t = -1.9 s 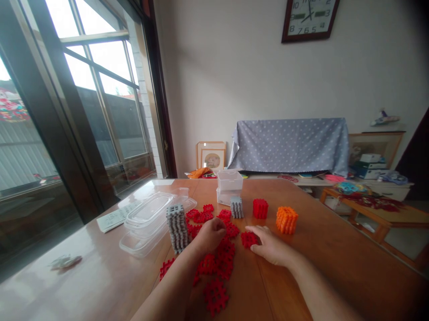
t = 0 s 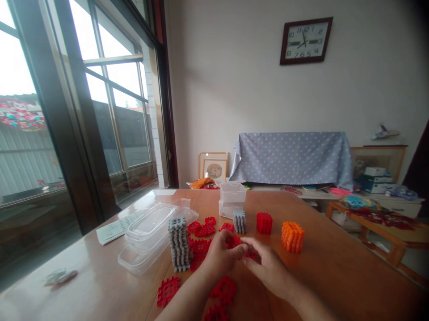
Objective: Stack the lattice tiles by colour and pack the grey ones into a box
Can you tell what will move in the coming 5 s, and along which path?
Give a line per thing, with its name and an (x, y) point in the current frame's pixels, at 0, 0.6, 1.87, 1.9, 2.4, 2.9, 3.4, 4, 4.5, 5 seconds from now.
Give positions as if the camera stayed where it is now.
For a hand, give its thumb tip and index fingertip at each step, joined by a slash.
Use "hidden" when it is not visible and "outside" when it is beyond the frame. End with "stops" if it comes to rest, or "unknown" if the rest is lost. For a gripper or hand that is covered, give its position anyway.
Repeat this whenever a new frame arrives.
red lattice tile: (236, 243) (248, 242) (253, 248) (253, 250) (253, 254) (253, 253) (253, 254) (253, 254) (253, 254) hidden
red lattice tile: (235, 246) (235, 246) (235, 246) (235, 246) (235, 246) (235, 246) (235, 246) (232, 245) (237, 231) (244, 236)
left hand: (247, 247)/(237, 245) (241, 237)/(239, 239) (245, 245)/(240, 243) (245, 246)/(240, 244) (248, 251)/(246, 248) (249, 250)/(247, 247) (228, 255)/(232, 247) (231, 252)/(230, 251) (236, 234)/(234, 237) (242, 241)/(237, 240)
right hand: (244, 256)/(239, 241) (253, 242)/(247, 231) (258, 254)/(254, 234) (258, 255)/(254, 235) (258, 262)/(253, 240) (258, 257)/(254, 237) (258, 248)/(253, 238) (255, 250)/(251, 240) (258, 244)/(253, 233) (252, 251)/(252, 223)

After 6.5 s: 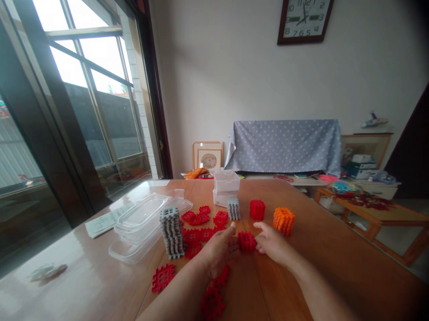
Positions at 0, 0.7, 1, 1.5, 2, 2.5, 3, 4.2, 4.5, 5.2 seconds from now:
red lattice tile: hidden hidden (218, 245) (220, 244) (228, 240) (237, 234) (241, 236) (246, 236) stops
red lattice tile: (223, 275) (223, 275) (223, 275) (223, 275) (223, 275) (223, 275) (223, 275) (223, 275) (224, 270) (225, 247)
right hand: (255, 238)/(252, 226) (257, 234)/(254, 225) (255, 230)/(252, 224) (252, 231)/(250, 226) (253, 225)/(250, 223) (245, 231)/(240, 225) (245, 243)/(240, 221) (251, 243)/(247, 225) (252, 238)/(248, 223) (250, 231)/(247, 222)

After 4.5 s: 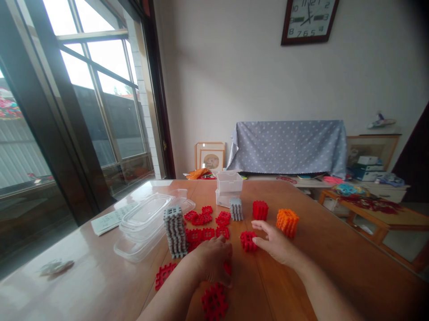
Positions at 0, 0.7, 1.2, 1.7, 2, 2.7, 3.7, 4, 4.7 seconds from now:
red lattice tile: (227, 269) (229, 246) (229, 232) (238, 231) (238, 229) (240, 233) (240, 237) (241, 235) (249, 230)
left hand: (233, 290)/(231, 263) (230, 258)/(233, 254) (229, 226)/(225, 223) (235, 226)/(230, 226) (233, 219)/(232, 227) (237, 234)/(231, 224) stops
right hand: (255, 239)/(251, 223) (253, 231)/(250, 223) (246, 235)/(241, 229) (247, 234)/(244, 237) (249, 234)/(244, 229) (248, 241)/(243, 220) (246, 233)/(243, 228) (248, 240)/(244, 222) (254, 240)/(248, 224)

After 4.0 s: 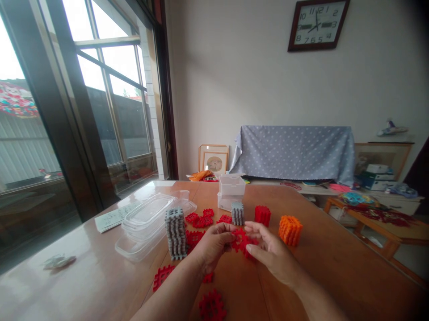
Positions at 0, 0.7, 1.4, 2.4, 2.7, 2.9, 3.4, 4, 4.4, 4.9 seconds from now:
red lattice tile: (242, 241) (250, 236) (248, 241) (248, 241) (248, 241) (248, 241) (248, 241) hidden hidden hidden
red lattice tile: (208, 276) (208, 276) (208, 276) (208, 276) (208, 276) (208, 276) (218, 264) (226, 241) (235, 237) (239, 235)
left hand: (238, 238)/(236, 232) (237, 237)/(233, 232) (213, 275)/(216, 256) (212, 280)/(216, 259) (213, 266)/(218, 255) (215, 268)/(219, 253) (218, 279)/(220, 256) (227, 239)/(224, 244) (240, 232)/(234, 240) (239, 237)/(232, 225)
right hand: (249, 246)/(246, 227) (255, 246)/(250, 229) (256, 250)/(251, 232) (256, 243)/(253, 229) (252, 239)/(247, 232) (242, 251)/(235, 248) (239, 255)/(231, 253) (244, 248)/(237, 247) (243, 242)/(241, 237) (254, 242)/(246, 230)

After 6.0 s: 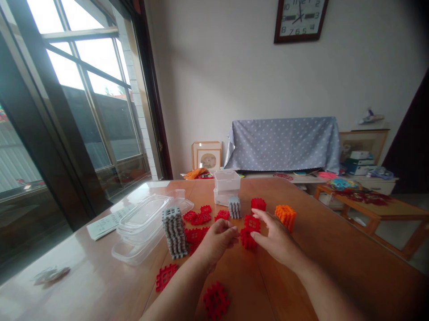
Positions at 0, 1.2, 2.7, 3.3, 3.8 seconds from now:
red lattice tile: (252, 223) (247, 234) hidden hidden hidden
red lattice tile: (216, 300) (216, 300) (241, 236) (249, 228) (246, 231)
left hand: (240, 229)/(234, 231) (226, 223)/(223, 225) (234, 232)/(230, 227) (232, 230)/(228, 227) (229, 227)/(226, 228)
right hand: (256, 233)/(252, 211) (226, 298)/(212, 275) (240, 245)/(238, 220) (254, 234)/(250, 213) (253, 237)/(250, 216)

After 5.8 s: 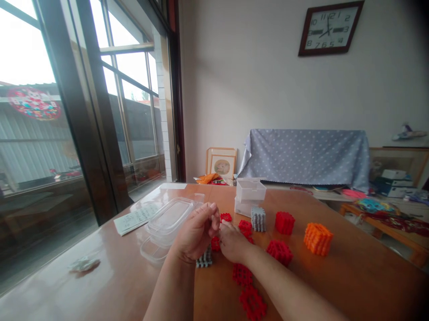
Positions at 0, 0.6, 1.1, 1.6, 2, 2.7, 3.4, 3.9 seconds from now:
left hand: (215, 205)/(217, 218) (214, 203)/(215, 213) (278, 274)/(276, 289) (243, 212)/(245, 216) (192, 216)/(204, 199) (187, 214)/(196, 197) (195, 210)/(201, 196) (210, 210)/(212, 197)
right hand: (222, 243)/(209, 232) (228, 231)/(224, 234) (208, 233)/(206, 232) unknown

